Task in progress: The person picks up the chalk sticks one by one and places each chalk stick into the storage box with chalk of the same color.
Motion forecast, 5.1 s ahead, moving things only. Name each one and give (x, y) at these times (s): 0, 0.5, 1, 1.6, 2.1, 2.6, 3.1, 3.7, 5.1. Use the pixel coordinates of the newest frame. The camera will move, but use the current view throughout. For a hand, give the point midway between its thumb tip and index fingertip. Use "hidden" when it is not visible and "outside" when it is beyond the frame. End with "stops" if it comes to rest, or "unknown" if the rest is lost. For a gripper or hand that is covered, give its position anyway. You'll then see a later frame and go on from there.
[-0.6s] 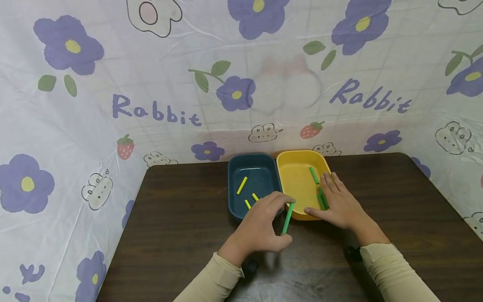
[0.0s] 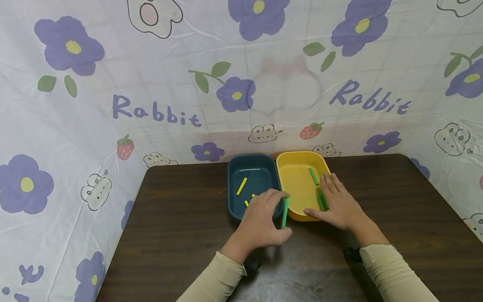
green chalk stick: (285, 212) (283, 208) (283, 205) (284, 202) (284, 201) (286, 200) (287, 199) (290, 198) (316, 204)
left hand: (290, 206) (286, 200) (287, 198) (287, 196) (288, 194) (288, 193) (290, 193) (291, 192) (271, 194)

